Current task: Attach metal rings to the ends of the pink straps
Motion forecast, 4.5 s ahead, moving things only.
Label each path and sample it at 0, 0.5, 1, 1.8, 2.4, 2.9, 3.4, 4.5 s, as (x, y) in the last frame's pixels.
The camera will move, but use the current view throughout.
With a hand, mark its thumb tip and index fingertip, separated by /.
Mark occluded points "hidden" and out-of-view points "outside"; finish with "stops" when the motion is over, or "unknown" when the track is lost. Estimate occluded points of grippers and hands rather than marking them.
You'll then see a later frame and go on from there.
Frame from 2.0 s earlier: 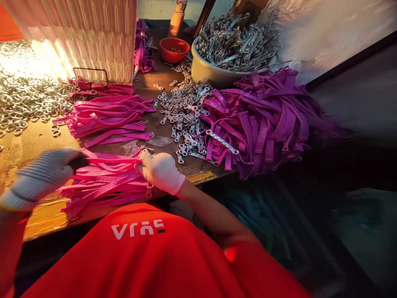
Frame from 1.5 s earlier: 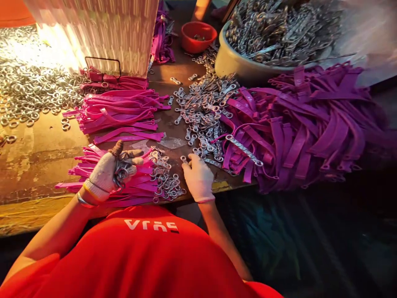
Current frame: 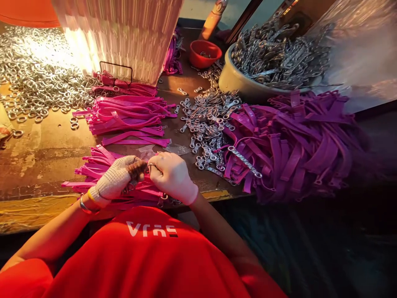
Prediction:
pink strap: (135, 141) (135, 141) (130, 138) (142, 164) (122, 148) (124, 148) (135, 158) hidden
bunch of metal rings: (135, 176) (138, 170) hidden hidden hidden hidden hidden (130, 162)
left hand: (150, 163)/(143, 171) (155, 151)/(146, 158) (167, 149)/(168, 145) (153, 155)/(142, 167) (153, 166)/(147, 170) (150, 168)/(149, 174) (116, 143)/(119, 145) (129, 142)/(132, 145)
right hand: (151, 164)/(150, 169) (154, 158)/(156, 168) (183, 146)/(178, 146) (154, 161)/(150, 160) (155, 159)/(153, 154) (151, 169)/(156, 166) (170, 164)/(172, 159) (134, 158)/(129, 155)

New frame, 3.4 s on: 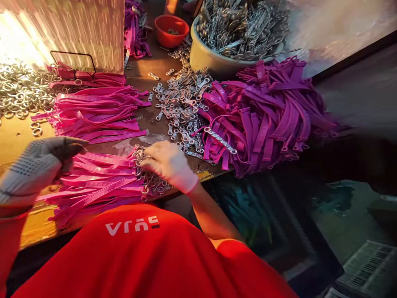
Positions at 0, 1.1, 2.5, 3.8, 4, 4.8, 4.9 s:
pink strap: hidden hidden (96, 148) (97, 137) (97, 136) (86, 140) (85, 140)
left hand: (78, 149)/(85, 149) (99, 144)/(101, 146) (119, 173)/(118, 173) unknown
right hand: (146, 160)/(148, 153) (104, 161)/(99, 158) (127, 171)/(130, 178) (162, 139)/(157, 139) (161, 140)/(155, 137) (129, 161)/(123, 156) (127, 160)/(122, 155)

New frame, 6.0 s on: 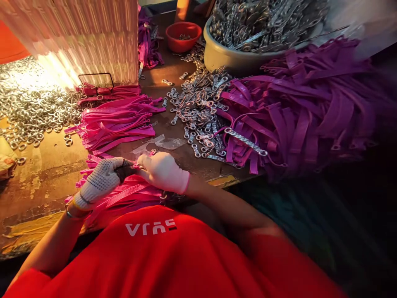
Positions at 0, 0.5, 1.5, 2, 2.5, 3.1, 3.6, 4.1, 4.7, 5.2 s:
pink strap: hidden hidden hidden (120, 148) (128, 141) (113, 154) (106, 157) (99, 159) (120, 139) (124, 135)
bunch of metal rings: hidden hidden hidden hidden hidden hidden hidden (25, 214) (125, 187) (132, 182)
metal ring clasp: hidden hidden hidden hidden hidden hidden hidden hidden (128, 175) (138, 165)
left hand: (135, 169)/(134, 175) (136, 172)/(132, 181) (127, 175)/(129, 178) (120, 136)/(118, 140) (130, 152)/(133, 149) (122, 187)/(125, 190) outside (6, 195)/(29, 193) (131, 173)/(136, 164) (130, 163)/(139, 162)
right hand: (135, 172)/(141, 165) (139, 174)/(134, 165) (134, 182)/(136, 181) (123, 181)/(122, 179) (136, 150)/(133, 138) (128, 187)/(134, 192) unknown

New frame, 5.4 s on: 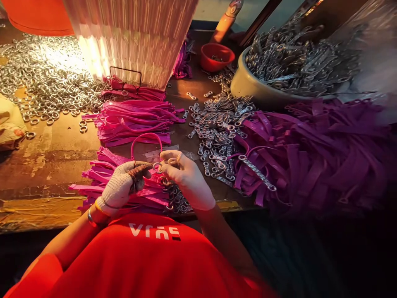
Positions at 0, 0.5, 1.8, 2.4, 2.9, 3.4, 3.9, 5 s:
pink strap: (147, 134) (148, 135) (146, 150) (130, 154) (143, 144) (152, 148) (160, 159) (136, 167)
bunch of metal rings: (138, 182) hidden hidden (127, 192) hidden hidden hidden hidden
metal ring clasp: (158, 167) (154, 174) (173, 142) (146, 174) hidden hidden hidden hidden
left hand: (147, 166)/(151, 168) (153, 178)/(153, 176) (136, 169)/(139, 161) (138, 176)/(143, 172) (144, 173)/(136, 185) unknown
right hand: (160, 165)/(161, 157) (156, 173)/(150, 167) (174, 140)/(166, 151) (150, 179)/(143, 172) (153, 175)/(148, 172) (154, 168)/(149, 162) (156, 173)/(152, 170) (161, 178)/(169, 172)

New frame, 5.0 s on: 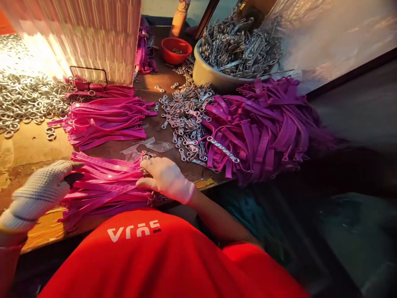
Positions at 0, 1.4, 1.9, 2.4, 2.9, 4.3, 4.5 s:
metal ring clasp: hidden hidden (122, 175) (133, 182) (119, 173) (137, 145) hidden
right hand: (139, 174)/(146, 167) (120, 183)/(106, 182) (121, 171)/(119, 163) (128, 177)/(122, 174) (118, 168)/(115, 165) (139, 144)/(138, 148) (134, 162)/(135, 166)

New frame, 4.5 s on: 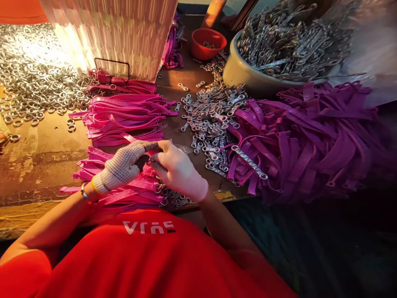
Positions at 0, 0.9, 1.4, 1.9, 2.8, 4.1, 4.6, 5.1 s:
pink strap: (131, 139) (123, 157) (126, 159) (125, 167) (117, 171) hidden hidden hidden
pink strap: hidden hidden hidden hidden hidden hidden (124, 127) (118, 169)
left hand: (147, 160)/(158, 149) (142, 183)/(141, 185) (141, 183)/(140, 187) unknown
right hand: (151, 164)/(151, 166) (146, 176)/(142, 171) (144, 183)/(144, 175) (158, 178)/(165, 173) (158, 172)/(151, 163) (148, 153)/(147, 156) (133, 135)/(135, 137) (126, 177)/(130, 179)

